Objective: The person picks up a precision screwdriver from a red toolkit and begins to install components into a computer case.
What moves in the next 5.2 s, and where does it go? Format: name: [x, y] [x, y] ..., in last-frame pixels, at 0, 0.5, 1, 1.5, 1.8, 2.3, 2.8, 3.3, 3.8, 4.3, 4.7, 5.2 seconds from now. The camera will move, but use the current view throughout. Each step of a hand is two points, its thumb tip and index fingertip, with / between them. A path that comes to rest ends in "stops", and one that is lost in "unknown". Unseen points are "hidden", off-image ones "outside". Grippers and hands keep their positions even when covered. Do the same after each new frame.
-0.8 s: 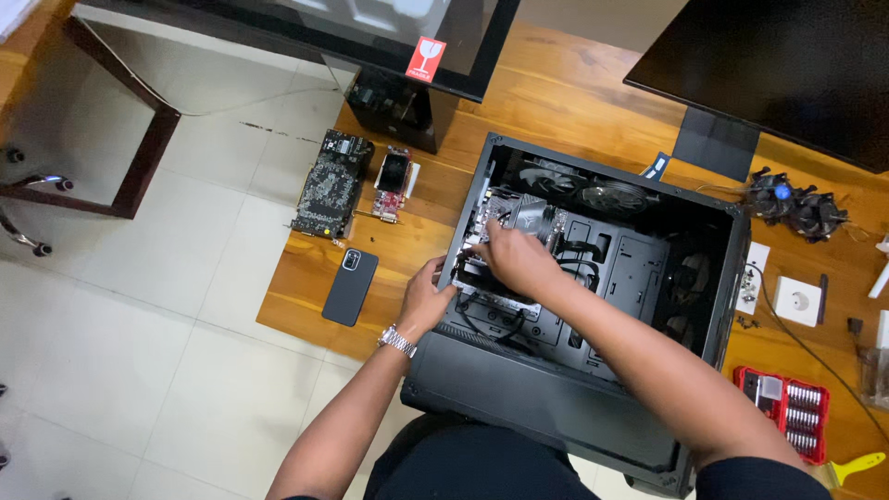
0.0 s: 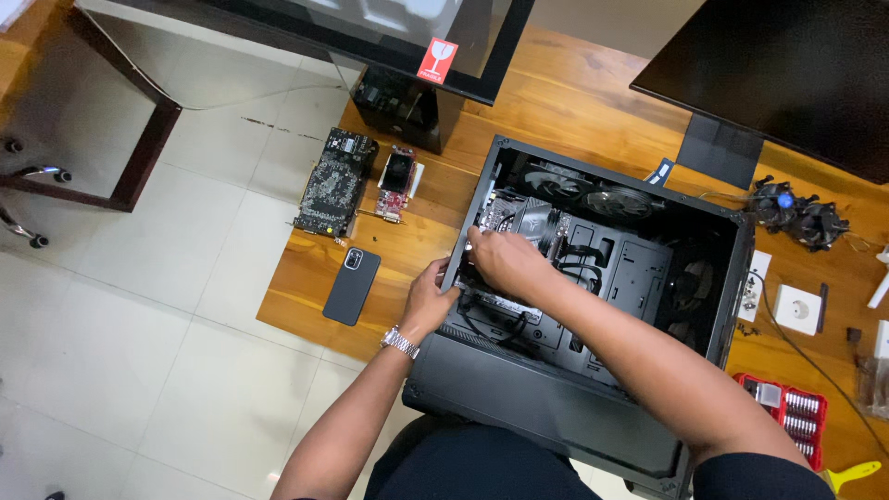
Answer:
red and black precision screwdriver: [471, 246] hidden hidden hidden hidden [503, 246] [594, 276] [576, 283] [578, 287] [585, 281] [609, 310] [556, 359]
left hand: [456, 291]/[452, 263] [458, 293]/[453, 264] [456, 292]/[453, 262] [457, 289]/[451, 262] [455, 291]/[451, 263] [458, 281]/[440, 248] [482, 285]/[494, 257] [484, 284]/[492, 261] [475, 283]/[487, 265] [463, 263]/[452, 234] [457, 264]/[450, 238] [466, 257]/[463, 242]
right hand: [478, 256]/[483, 250] [474, 264]/[476, 256] [481, 256]/[481, 257] [478, 259]/[482, 264] [474, 254]/[481, 263] [518, 248]/[520, 247] [558, 279]/[572, 290] [552, 288]/[557, 291] [548, 292]/[559, 298] [554, 284]/[570, 298] [586, 308]/[580, 325] [566, 366]/[537, 351]

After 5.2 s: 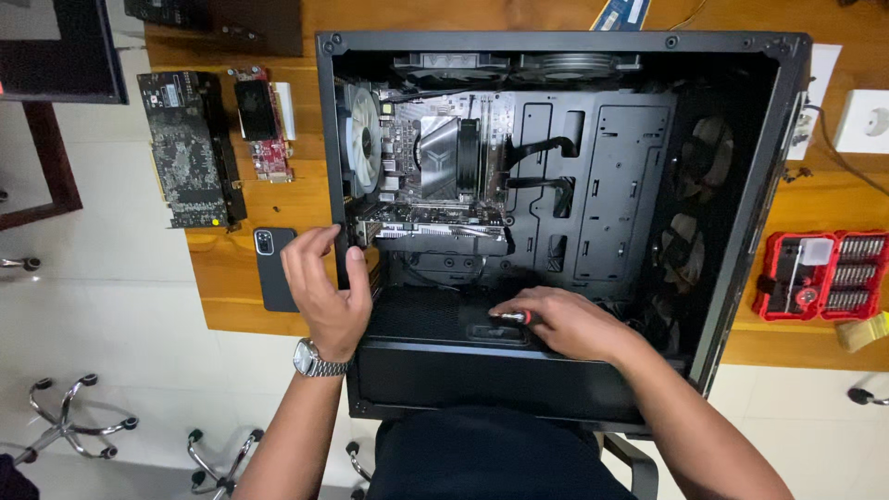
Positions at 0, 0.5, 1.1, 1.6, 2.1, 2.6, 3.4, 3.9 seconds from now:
red and black precision screwdriver: [517, 317] [507, 296] [525, 248] [523, 247] [439, 258] hidden hidden hidden
left hand: [353, 248]/[339, 230] [332, 241]/[321, 224] [378, 276]/[362, 247] [377, 265]/[363, 234] [418, 318]/[385, 262] [421, 319]/[386, 266] [416, 318]/[380, 264] [413, 316]/[370, 264]
right hand: [529, 324]/[493, 311] [501, 307]/[499, 309] [509, 268]/[506, 259] [510, 259]/[500, 246] [445, 271]/[424, 246] [398, 268]/[382, 249] [399, 247]/[391, 236] [374, 230]/[371, 228]

